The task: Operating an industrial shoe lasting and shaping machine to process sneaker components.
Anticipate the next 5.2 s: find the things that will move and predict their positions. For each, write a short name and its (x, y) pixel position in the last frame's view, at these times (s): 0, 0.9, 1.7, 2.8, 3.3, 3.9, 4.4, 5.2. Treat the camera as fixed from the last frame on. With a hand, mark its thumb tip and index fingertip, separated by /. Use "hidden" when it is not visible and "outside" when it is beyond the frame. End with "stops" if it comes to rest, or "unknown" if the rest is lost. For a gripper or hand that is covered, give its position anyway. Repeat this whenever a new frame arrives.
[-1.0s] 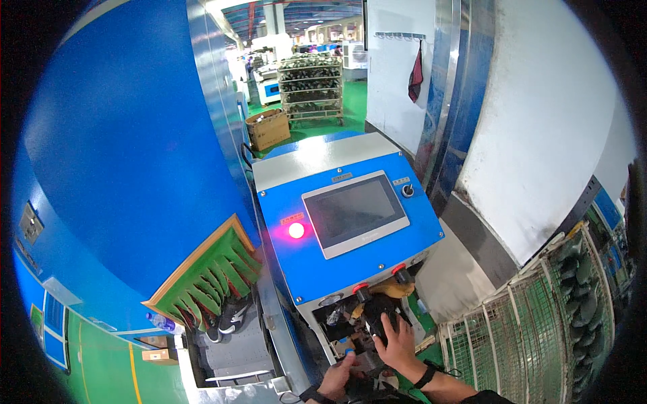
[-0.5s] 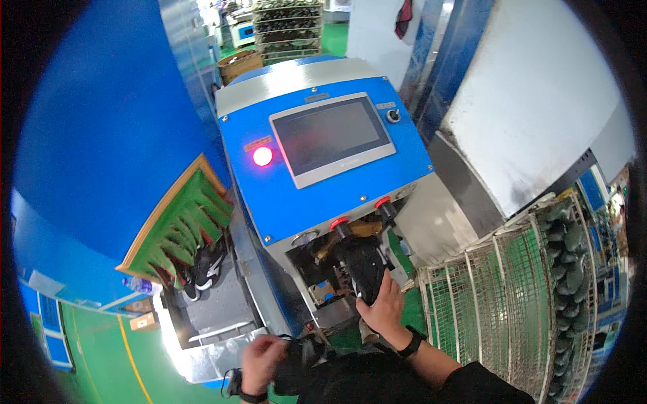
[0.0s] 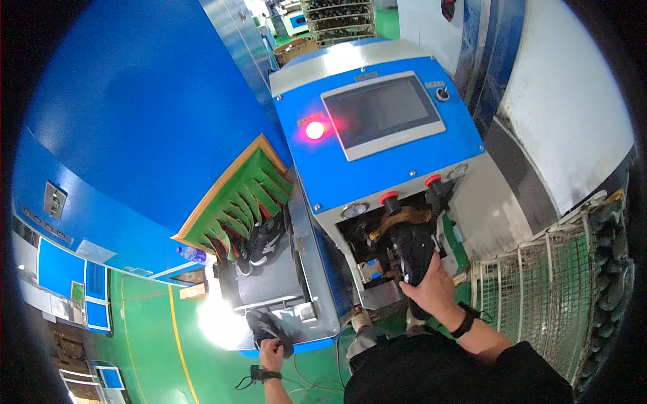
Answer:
black sneaker with white trim: (414, 258) (410, 261) hidden (377, 342) (387, 328) hidden hidden (267, 308)
black sneaker with white trim: (269, 330) hidden hidden (276, 336) hidden hidden hidden (252, 323)
green shoe last: hidden hidden (405, 268) (422, 241) (458, 273) hidden hidden hidden
left hand: (281, 348)/(277, 342) (418, 239)/(405, 241) (386, 329)/(391, 322) (363, 337)/(364, 337) (373, 316)/(373, 309) (427, 307)/(419, 312) (403, 314)/(402, 319) (283, 329)/(276, 329)
right hand: (405, 284)/(436, 252) (397, 288)/(425, 265) (401, 292)/(412, 269) (450, 237)/(444, 215) (465, 313)/(466, 283) unknown

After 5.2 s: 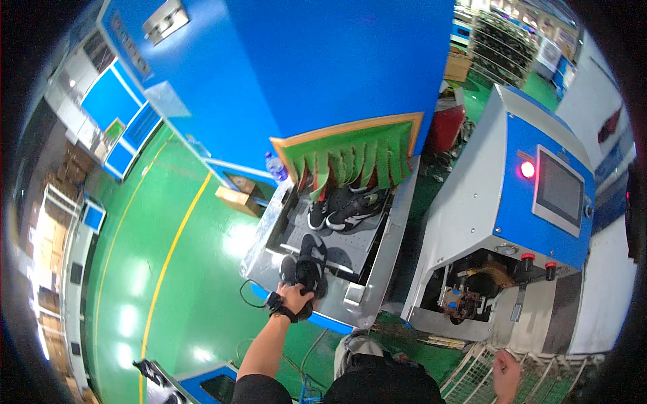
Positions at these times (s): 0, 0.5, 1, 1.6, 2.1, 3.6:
black sneaker with white trim: (310, 267) (313, 312) outside hidden hidden hidden
black sneaker with white trim: (288, 273) (290, 326) outside hidden hidden hidden
black sneaker with white trim: (355, 208) (355, 208) (355, 208) (355, 208) (360, 226) (490, 325)
left hand: (314, 295)/(304, 289) (312, 341)/(306, 338) outside (348, 245)/(350, 229) (360, 241)/(347, 229) (427, 344)/(415, 351)
right hand: (499, 363)/(506, 351) (471, 338)/(472, 326) (427, 351)/(423, 342) (484, 242)/(509, 219) (475, 245)/(498, 227) (481, 323)/(503, 297)

